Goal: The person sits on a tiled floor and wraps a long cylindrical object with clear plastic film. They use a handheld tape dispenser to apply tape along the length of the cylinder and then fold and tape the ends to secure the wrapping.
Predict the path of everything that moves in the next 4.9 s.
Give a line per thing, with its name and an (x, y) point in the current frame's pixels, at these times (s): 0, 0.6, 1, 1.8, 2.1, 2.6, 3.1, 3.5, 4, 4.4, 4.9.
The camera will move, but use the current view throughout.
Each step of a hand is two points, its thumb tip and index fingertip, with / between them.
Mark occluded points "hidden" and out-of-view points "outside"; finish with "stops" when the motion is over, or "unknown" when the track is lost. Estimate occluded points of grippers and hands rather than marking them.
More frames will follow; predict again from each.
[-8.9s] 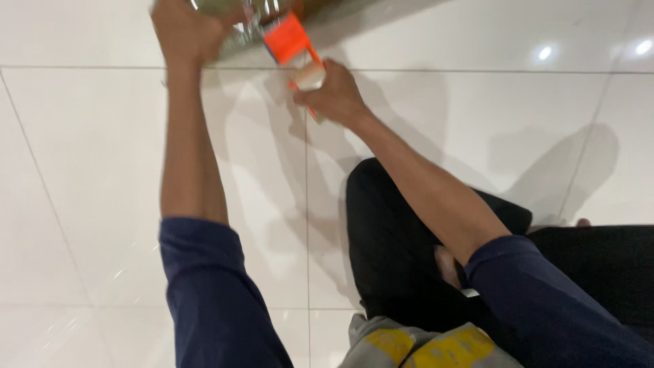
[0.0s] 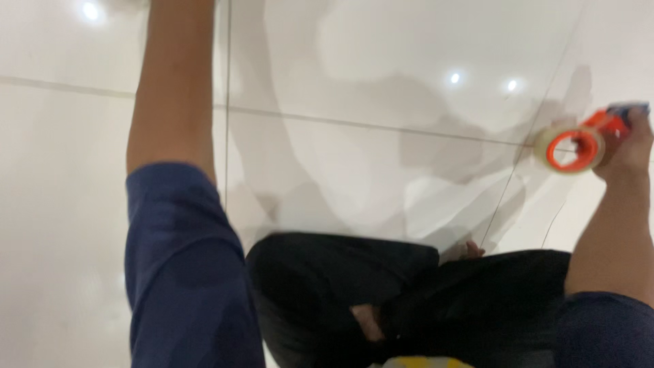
orange tape dispenser with clear tape: (588, 140) (604, 194) stops
right hand: (640, 102)/(604, 104) (636, 146)/outside (561, 131)/(608, 99) (457, 205)/(474, 166) (448, 248)/(463, 209) (426, 258)/(441, 219) (458, 270)/(432, 266) (476, 271)/(468, 264) (478, 288)/(501, 254) (465, 277)/(505, 244) outside

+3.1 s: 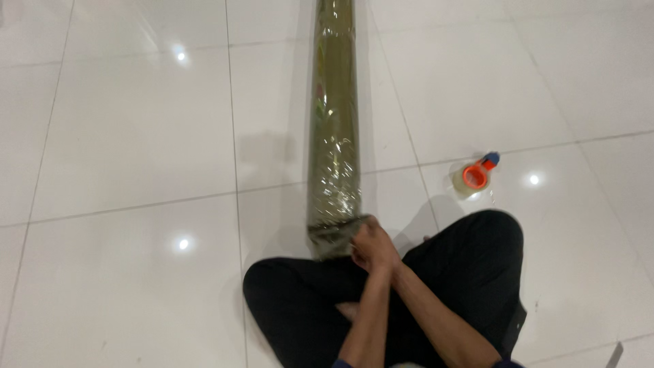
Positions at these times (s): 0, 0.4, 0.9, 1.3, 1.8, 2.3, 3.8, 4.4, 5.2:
olive green roll wrapped in clear plastic: (335, 92) (360, 91) (364, 85) (359, 89) (360, 88) (372, 93) (363, 90) (363, 90) (362, 95)
left hand: (371, 218)/(367, 226) (408, 251)/(403, 241) (392, 256)/(360, 229) (376, 249)/(351, 230) (388, 241)/(354, 217) (376, 249)/(366, 249) (376, 244)/(369, 247) (375, 248)/(369, 252) (364, 236)/(355, 236)
right hand: (364, 220)/(350, 225) (410, 243)/(402, 239) (413, 249)/(425, 228) (411, 253)/(426, 222) (424, 319)/(413, 269) (426, 265)/(424, 218) (414, 245)/(423, 213) (410, 229)/(417, 210) (424, 233)/(427, 229)

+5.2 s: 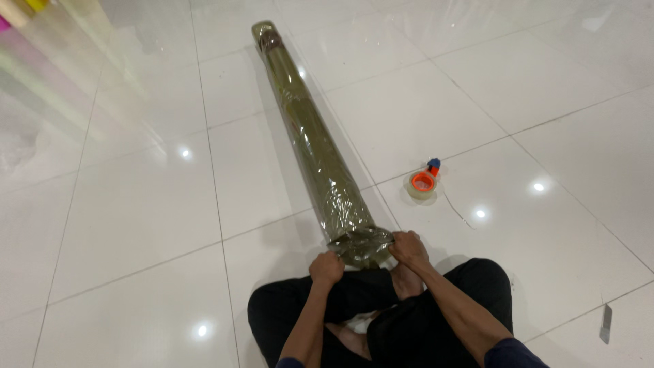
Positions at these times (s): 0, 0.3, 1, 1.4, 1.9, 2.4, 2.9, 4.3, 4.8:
olive green roll wrapped in clear plastic: (312, 141) (317, 151) (330, 186) (332, 184) (352, 207) (395, 292) (392, 293) (349, 185) (351, 178)
left hand: (341, 258)/(335, 260) (349, 279)/(344, 284) (377, 359)/outside (381, 353)/(375, 367) (400, 361)/(391, 366) outside (355, 318)/(370, 327) (378, 292)/(395, 291) (385, 284)/(393, 287)
right hand: (388, 241)/(391, 238) (403, 257)/(403, 246) (441, 329)/(438, 329) (443, 327)/(442, 331) (466, 332)/(473, 333) (474, 351)/(466, 327) (476, 362)/(458, 338) (468, 315)/(461, 304) (462, 308)/(452, 297)

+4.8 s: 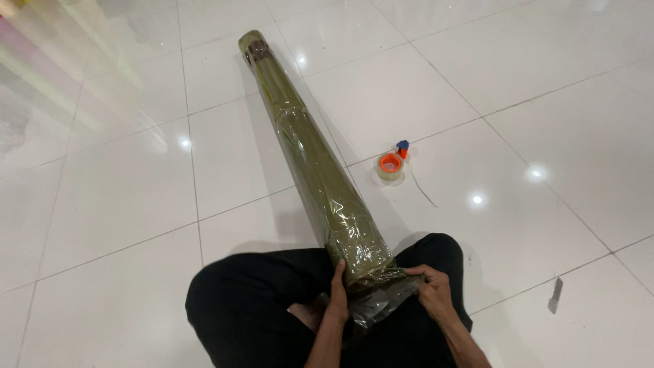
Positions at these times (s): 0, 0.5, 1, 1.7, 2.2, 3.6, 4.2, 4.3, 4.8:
olive green roll wrapped in clear plastic: (312, 158) (310, 163) (334, 209) (363, 278) (375, 287) (349, 285) (346, 288) stops
left hand: (342, 259)/(355, 263) (345, 277)/(361, 278) (345, 270)/(357, 270) (341, 295)/(331, 304) (371, 321)/(347, 294) (360, 325)/(327, 296) (348, 336)/(324, 316) (346, 334)/(326, 315) (347, 337)/(333, 317)
right hand: (415, 280)/(405, 270) (407, 292)/(397, 283) (411, 285)/(402, 275) (413, 308)/(403, 289) (417, 308)/(425, 314) (394, 335)/(390, 301) (398, 321)/(394, 304) (374, 317)/(378, 301) (334, 326)/(361, 298)

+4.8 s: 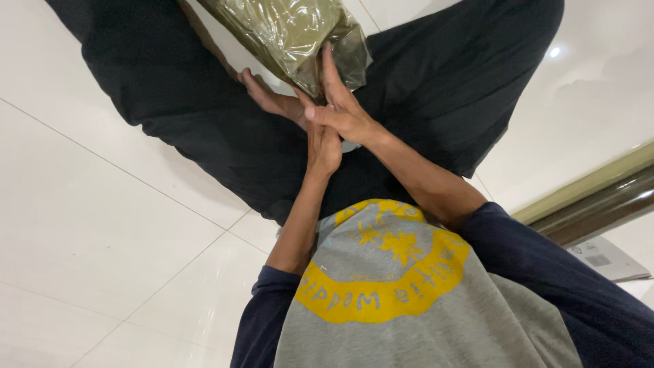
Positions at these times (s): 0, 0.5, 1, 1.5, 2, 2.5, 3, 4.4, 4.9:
olive green roll wrapped in clear plastic: (291, 33) (293, 37) (299, 37) (298, 38) (316, 37) (283, 16) (277, 13) (253, 1) outside
left hand: (329, 108)/(296, 86) (309, 92)/(280, 83) (330, 86)/(317, 68) (321, 93)/(325, 69) (307, 80)/(329, 63) (315, 69)/(316, 68) (324, 47)/(334, 35) (305, 59)/(327, 24) (284, 85)/(300, 62)
right hand: (311, 113)/(327, 41) (321, 120)/(302, 87) (326, 65)/(332, 60) (337, 83)/(338, 41) (329, 92)/(341, 85) (335, 109)/(328, 79) (347, 33)/(361, 17) (342, 47)/(339, 6) (331, 35)/(321, 26)

